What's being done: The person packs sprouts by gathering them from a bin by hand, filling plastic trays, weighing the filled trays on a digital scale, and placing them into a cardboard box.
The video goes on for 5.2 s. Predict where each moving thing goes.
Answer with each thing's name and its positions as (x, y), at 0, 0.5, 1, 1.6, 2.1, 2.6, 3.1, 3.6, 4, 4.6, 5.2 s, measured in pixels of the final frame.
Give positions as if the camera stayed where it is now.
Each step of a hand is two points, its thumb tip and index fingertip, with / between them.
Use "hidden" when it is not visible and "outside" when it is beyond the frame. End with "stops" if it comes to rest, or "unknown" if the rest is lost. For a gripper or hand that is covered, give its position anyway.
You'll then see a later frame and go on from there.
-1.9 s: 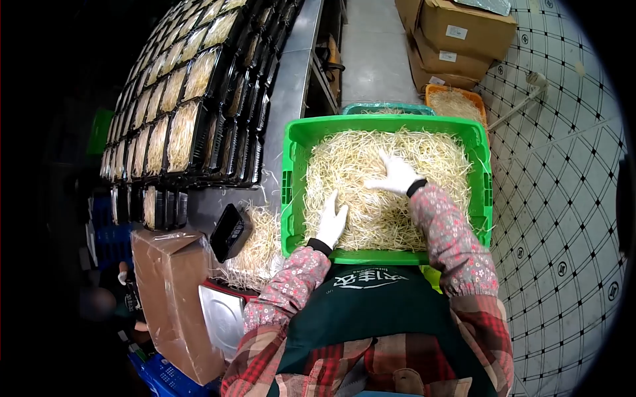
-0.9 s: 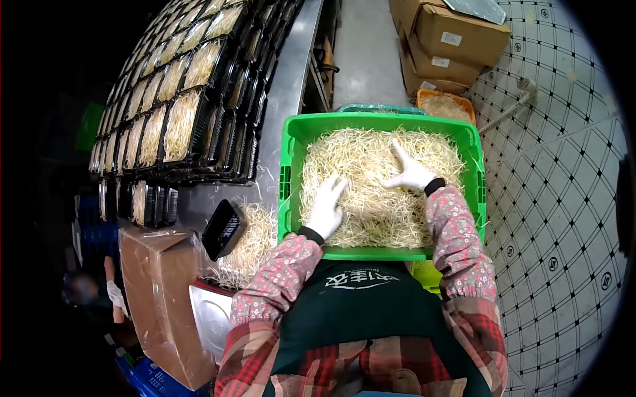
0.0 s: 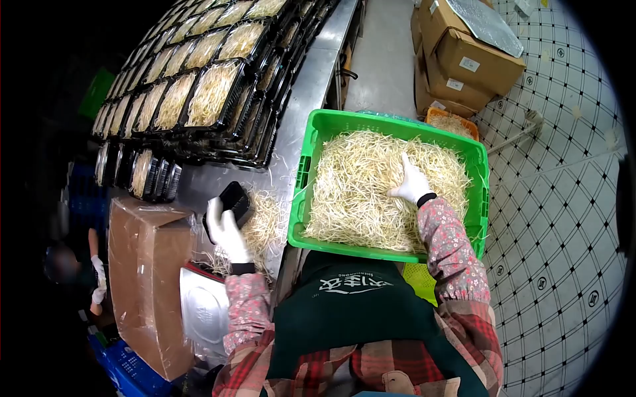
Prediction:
black plastic tray: (230, 208) (228, 209) (227, 212) (227, 212) (227, 212) (227, 212) (227, 212) (227, 211) (227, 207) (234, 221) (202, 295)
handful of bean sprouts: hidden hidden hidden hidden hidden hidden hidden (388, 199) (395, 175) (380, 182) (204, 295)
left hand: (227, 212)/(214, 200) (218, 227)/(213, 229) (332, 230)/(324, 214) (418, 233)/(414, 208) (410, 242)/(411, 221) (415, 243)/(417, 219) (368, 233)/(372, 220) (219, 236)/(215, 240) (219, 226)/(220, 228) (216, 247)/(205, 245) (201, 312)/(189, 305)
right hand: (389, 195)/(407, 152) (394, 206)/(402, 168) (399, 195)/(406, 151) (398, 159)/(398, 158) (424, 117)/(426, 106) (403, 170)/(401, 171) (420, 113)/(429, 92) (380, 237)/(390, 186) (397, 197)/(404, 153) (388, 204)/(387, 155) (203, 312)/(178, 308)

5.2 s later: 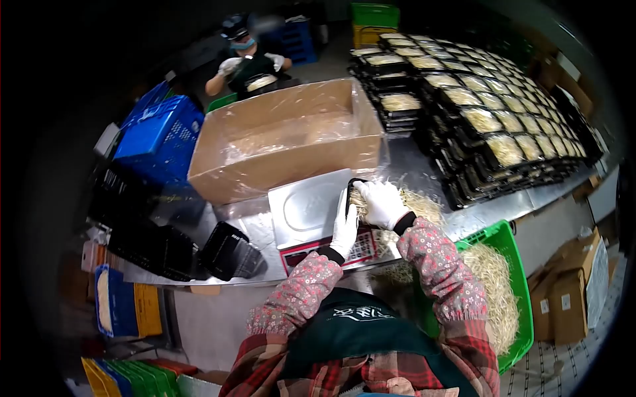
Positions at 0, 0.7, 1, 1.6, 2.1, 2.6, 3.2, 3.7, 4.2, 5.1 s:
black plastic tray: (364, 201) (338, 203) (338, 200) (339, 196) (338, 194) (335, 199) stops
handful of bean sprouts: (362, 202) (342, 203) (342, 203) (342, 203) (342, 203) (342, 203) (342, 203) (333, 201) (338, 202) (342, 202)
left hand: (353, 206)/(347, 190) (317, 202)/(308, 184) (331, 215)/(324, 185) (349, 207)/(335, 180) (338, 198)/(329, 180) (322, 200)/(317, 186) (340, 198)/(338, 182) (330, 213)/(305, 178) (339, 207)/(332, 185) (354, 202)/(341, 182)
right hand: (364, 208)/(357, 182) (371, 190)/(356, 164) (369, 185)/(372, 161) (399, 190)/(401, 166) (398, 189)/(401, 187) (327, 208)/(323, 189) (359, 193)/(358, 185) (343, 186)/(337, 177) (348, 207)/(337, 182) (332, 128)/(336, 117)

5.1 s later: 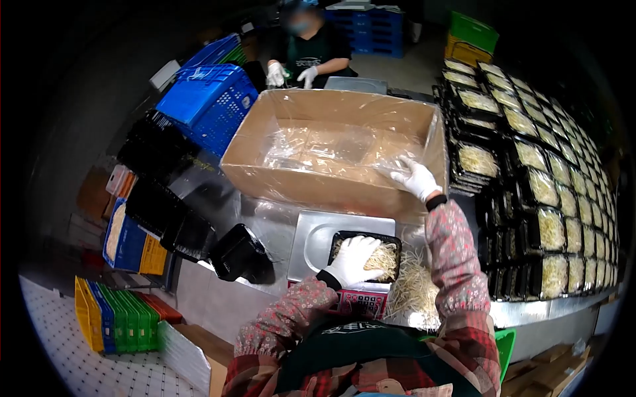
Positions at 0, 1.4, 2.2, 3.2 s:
black plastic tray: (365, 257) (365, 257) (366, 258) (370, 273)
clear plastic lid: (394, 167) (379, 182) (366, 255) (370, 273)
left hand: (381, 273)/(377, 243) (293, 218)/(318, 210) (339, 236)/(336, 233) (338, 265)/(341, 258)
right hand: (392, 175)/(402, 158) (406, 180)/(400, 165) (394, 242)/(393, 230) (386, 246)/(388, 247)

